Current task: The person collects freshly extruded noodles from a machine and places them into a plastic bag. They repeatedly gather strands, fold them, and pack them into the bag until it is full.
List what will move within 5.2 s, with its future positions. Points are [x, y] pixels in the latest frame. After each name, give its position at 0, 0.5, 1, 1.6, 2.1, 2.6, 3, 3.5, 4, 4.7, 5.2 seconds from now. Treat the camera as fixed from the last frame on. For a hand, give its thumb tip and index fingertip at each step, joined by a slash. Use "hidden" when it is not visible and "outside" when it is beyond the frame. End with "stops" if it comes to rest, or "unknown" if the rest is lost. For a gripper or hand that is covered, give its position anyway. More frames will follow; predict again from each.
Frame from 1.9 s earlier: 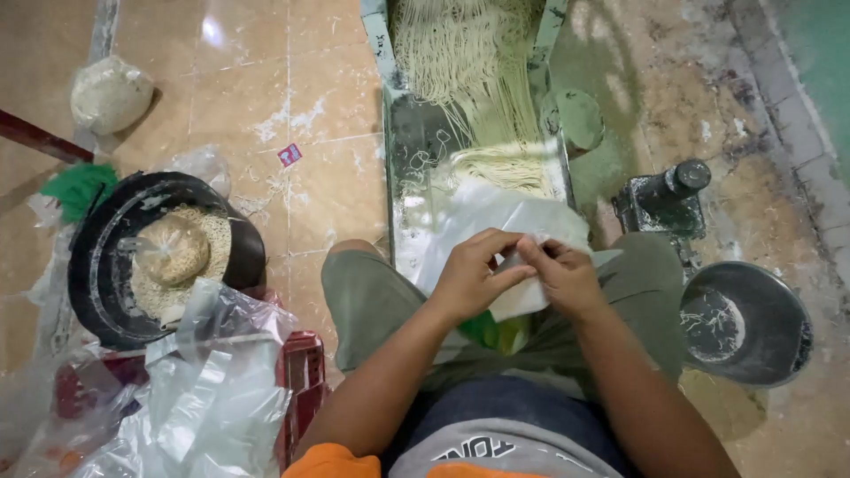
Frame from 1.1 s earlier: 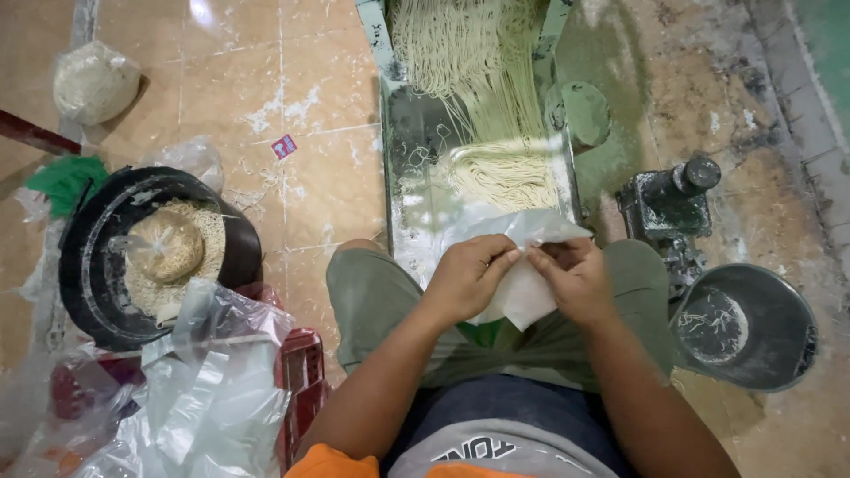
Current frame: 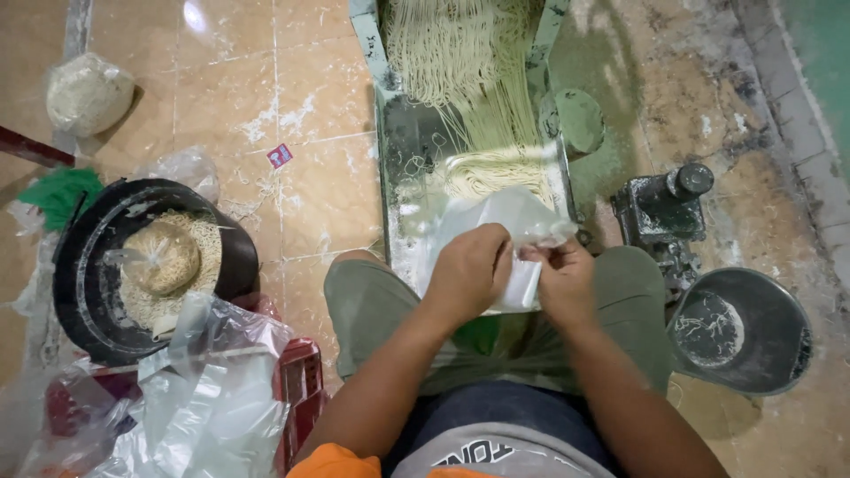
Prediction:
translucent plastic bag: [521, 232] [502, 221] [524, 243] [531, 252] [559, 248] [561, 243] [551, 258] [560, 235] [553, 255] [568, 221] [549, 233]
translucent plastic bag: [494, 259] [465, 268] [298, 267] [216, 384] stops
left hand: [502, 240]/[498, 242] [429, 198]/[432, 194] [207, 303]/[194, 296] [232, 389]/[200, 391] [548, 240]/[549, 213] [556, 245]/[562, 232] [546, 222]/[545, 233] [540, 216]/[542, 209] [561, 248]/[571, 230] [576, 286]/[561, 230] [570, 327]/[568, 301]
right hand: [527, 249]/[532, 240] [525, 224]/[537, 211] [602, 201]/[593, 220] [563, 224]/[562, 229] [581, 215]/[580, 267] [545, 226]/[542, 249] [554, 238]/[565, 261] [555, 235]/[570, 238] [554, 225]/[555, 253] [563, 229]/[582, 239] [569, 241]/[563, 246]

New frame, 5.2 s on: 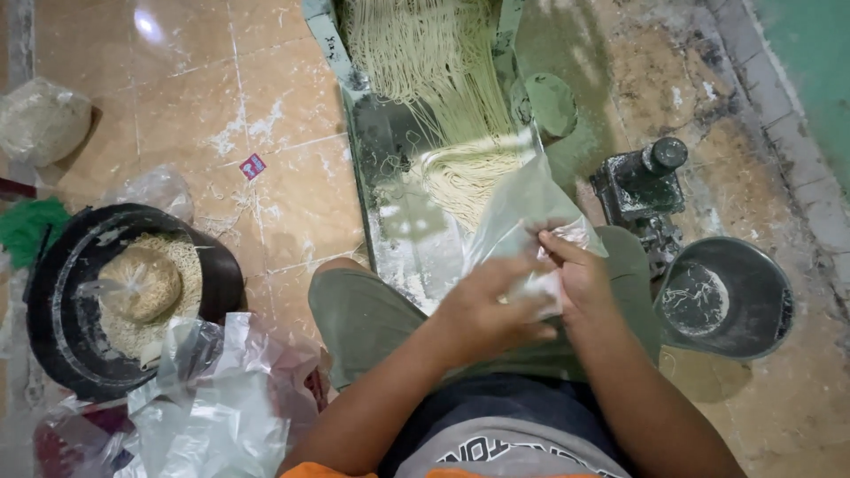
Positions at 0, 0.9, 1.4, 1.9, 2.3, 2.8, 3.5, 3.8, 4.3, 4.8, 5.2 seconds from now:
translucent plastic bag: [529, 226] [516, 261] [529, 252] [526, 248] [485, 268] [457, 276] [437, 236] [448, 253] [438, 266] [421, 268] [472, 256]
left hand: [556, 324]/[551, 299] [511, 289]/[506, 239] [517, 261]/[514, 250] [516, 243]/[510, 251] [483, 198]/[493, 187] [443, 202]/[414, 182] [298, 202]/[325, 196] [367, 287]/[296, 141] [210, 335]/[103, 98] [543, 225]/[536, 215] [559, 225]/[559, 235]
right hand: [549, 232]/[544, 238] [519, 259]/[515, 278] [526, 238]/[515, 268] [544, 221]/[537, 235] [506, 253]/[505, 253] [490, 259]/[503, 249] [527, 232]/[530, 227] [534, 236]/[555, 239] [524, 258]/[532, 248] [551, 228]/[528, 153] [554, 178]/[628, 123]

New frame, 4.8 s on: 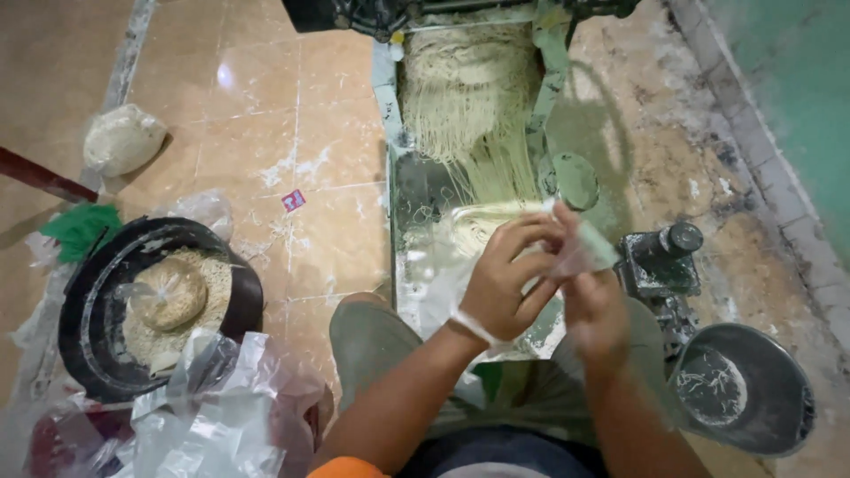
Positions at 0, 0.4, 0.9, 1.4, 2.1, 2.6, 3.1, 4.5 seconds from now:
translucent plastic bag: [458, 299] [500, 299] [503, 316] [514, 324] [442, 330] [469, 318] [501, 321] [493, 329]
bunch of fresh noodles: [489, 226] [489, 226] [489, 226] [510, 221] [451, 263] [468, 239] [483, 259] [471, 272]
left hand: [572, 275]/[566, 265] [584, 280]/[583, 290] [532, 225]/[496, 198] [510, 254]/[506, 227] [403, 290]/[414, 260] [482, 219]/[479, 202] [442, 209]/[457, 218] [444, 236]/[442, 243]
right hand: [580, 276]/[564, 212] [582, 239]/[652, 200] [537, 256]/[563, 253] [532, 265]/[528, 279] [494, 222]/[496, 220] [470, 196]/[473, 207] [527, 309]/[516, 286] [511, 323]/[498, 284]

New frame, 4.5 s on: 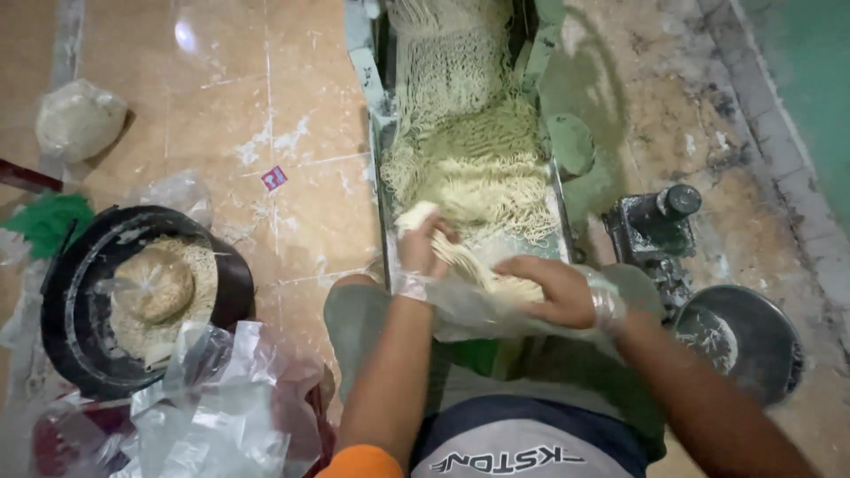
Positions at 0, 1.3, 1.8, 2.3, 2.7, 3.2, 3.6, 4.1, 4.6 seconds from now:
translucent plastic bag: [491, 312] [501, 316] [471, 302] [489, 310] [495, 309] [488, 314] [505, 309] [479, 308] [500, 309]
bunch of fresh noodles: [467, 259] [476, 224] [479, 245] [466, 257] [527, 246] [450, 238] [487, 226] [481, 231] [474, 254]
left hand: [436, 216]/[434, 224] [494, 226]/[501, 234] [450, 277]/[455, 243] [420, 220]/[425, 218] [490, 306]/[501, 269] [377, 219]/[457, 188] [500, 240]/[508, 230] [473, 277]/[461, 249] [430, 217]/[432, 231]
right hand: [511, 309]/[496, 267] [509, 238]/[493, 243] [491, 203]/[496, 218] [516, 300]/[497, 269] [598, 169]/[561, 170] [460, 280]/[455, 267] [496, 250]/[501, 252] [503, 203]/[506, 216] [531, 294]/[515, 261]

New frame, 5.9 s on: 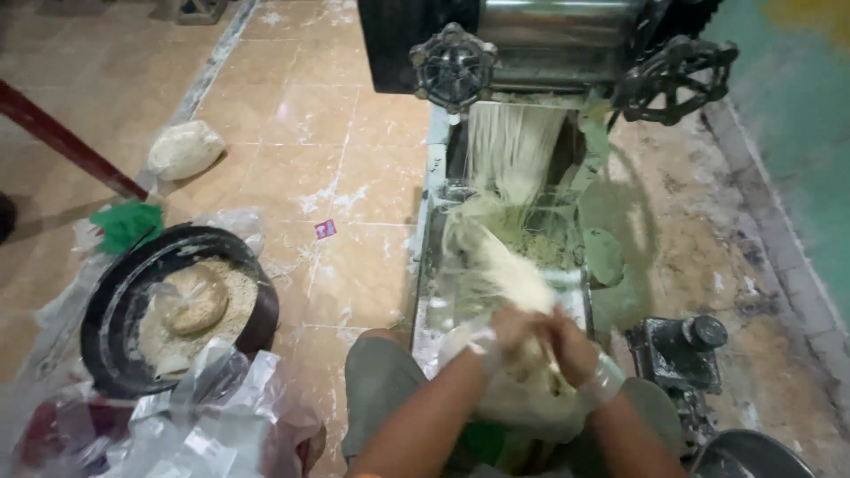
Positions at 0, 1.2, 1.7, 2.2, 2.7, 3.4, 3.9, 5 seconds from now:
translucent plastic bag: [525, 396] [513, 391] [511, 392] [514, 400] [505, 391] [509, 378] [502, 380] [508, 399]
bunch of fresh noodles: [518, 299] [508, 346] [520, 337] [506, 314] [502, 354] [493, 339] [495, 342] [530, 329]
left hand: [547, 326]/[549, 324] [491, 332]/[488, 339] [466, 370]/[480, 355] [482, 260]/[512, 264] [475, 347]/[456, 343] [487, 317]/[484, 316] [484, 334]/[480, 324] [489, 364]/[481, 362]
right hand: [544, 306]/[518, 303] [549, 390]/[542, 346] [587, 288]/[567, 285] [505, 364]/[513, 360] [555, 374]/[550, 349] [538, 357]/[530, 327] [503, 377]/[514, 348] [613, 268]/[599, 264]

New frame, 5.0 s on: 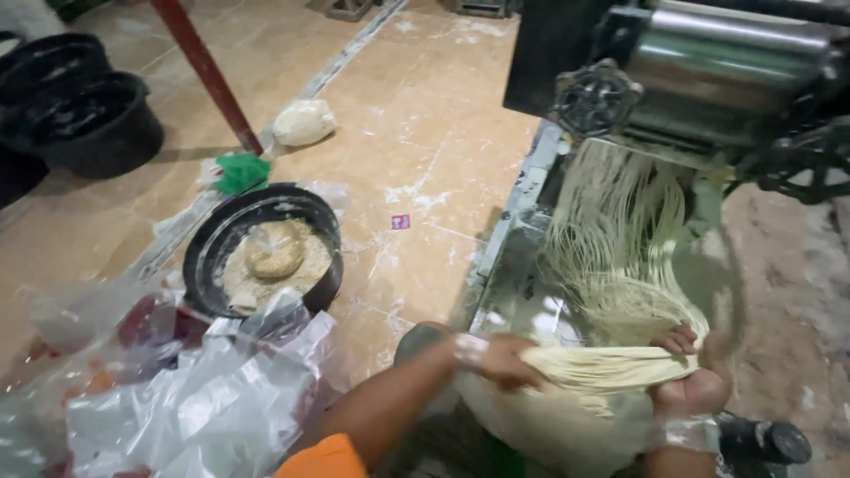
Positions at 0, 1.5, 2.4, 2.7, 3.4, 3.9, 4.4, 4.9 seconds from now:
translucent plastic bag: [558, 425] [563, 417] [555, 413] [558, 394] [584, 398] [544, 413] [546, 415] [543, 424]
bunch of fresh noodles: [598, 365] [560, 363] [581, 342] [571, 340] [574, 361] [545, 375] stops
left hand: [550, 383]/[540, 380] [540, 358]/[539, 347] [605, 312]/[616, 311] [568, 255]/[563, 261] [547, 321]/[554, 304] [537, 353]/[529, 344] [537, 350]/[530, 348] [543, 348]/[538, 351]
right hand: [702, 331]/[686, 323] [606, 392]/[602, 371] [574, 366]/[593, 332] [609, 410]/[613, 384] [654, 387]/[635, 354] [555, 397]/[570, 377] [554, 400]/[568, 382] [554, 398]/[563, 384]

